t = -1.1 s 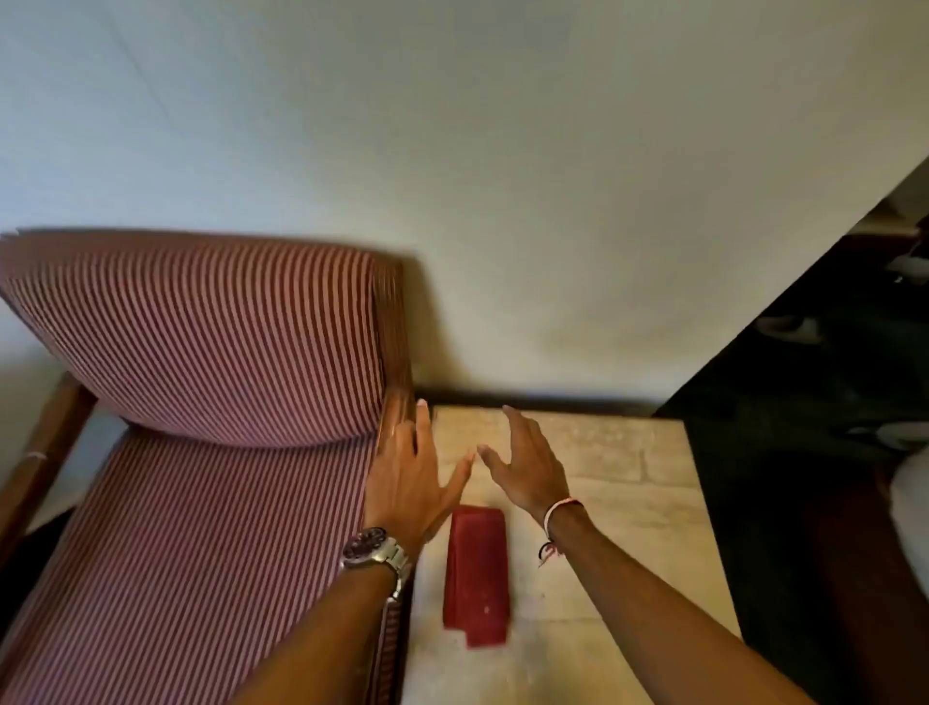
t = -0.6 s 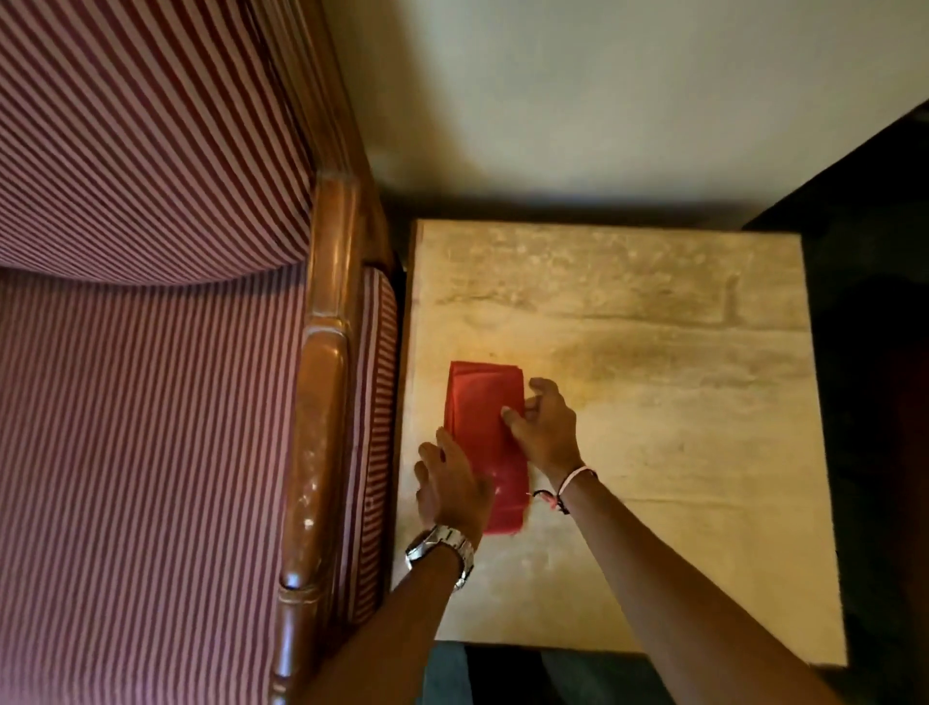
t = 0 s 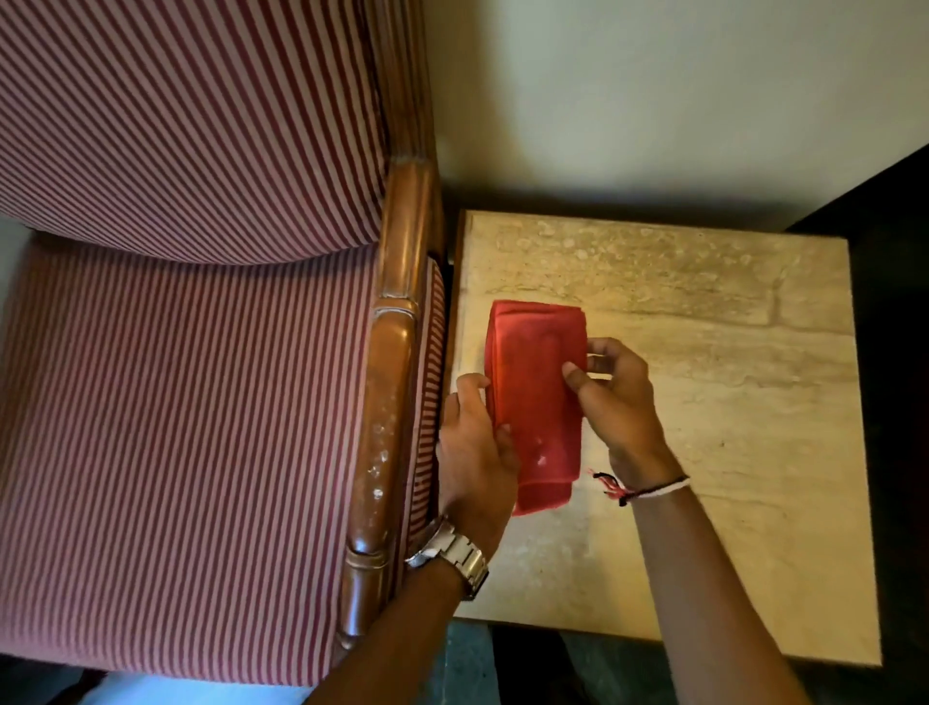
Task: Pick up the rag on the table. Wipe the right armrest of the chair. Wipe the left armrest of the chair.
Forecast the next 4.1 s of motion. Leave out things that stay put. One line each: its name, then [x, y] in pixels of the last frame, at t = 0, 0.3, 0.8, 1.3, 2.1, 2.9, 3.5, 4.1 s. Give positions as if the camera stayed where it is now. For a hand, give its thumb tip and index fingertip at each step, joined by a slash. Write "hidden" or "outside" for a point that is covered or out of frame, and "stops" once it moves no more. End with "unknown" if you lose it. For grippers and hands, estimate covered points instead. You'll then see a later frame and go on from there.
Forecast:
folded red rag: [536, 404] [498, 474] [623, 625] outside outside outside outside outside
left hand: [494, 422]/[488, 376] [459, 486]/[452, 459] [507, 612]/[482, 571] outside outside outside outside outside
right hand: [567, 361]/[567, 344] [528, 419]/[527, 400] [595, 601]/[611, 539] outside/[609, 693] outside outside outside outside

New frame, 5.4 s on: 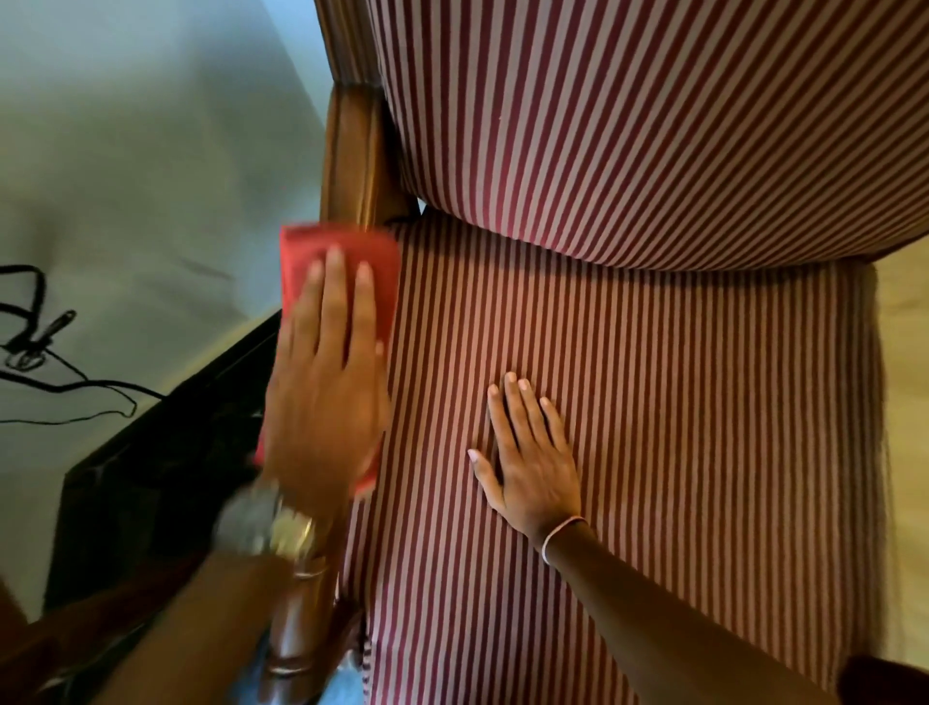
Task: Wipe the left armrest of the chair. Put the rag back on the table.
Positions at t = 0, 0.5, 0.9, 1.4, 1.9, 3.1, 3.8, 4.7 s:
folded red rag: [328, 360] [95, 477] outside outside outside outside outside [136, 518]
left hand: [378, 343]/[351, 275] [160, 456]/[129, 383] outside outside outside outside outside [134, 537]/[132, 459]
right hand: [477, 446]/[500, 390] [353, 459]/[374, 397] [74, 409]/[106, 336] [53, 433]/[76, 366] [91, 444]/[122, 384] outside [17, 363]/[40, 351] [157, 501]/[146, 438]

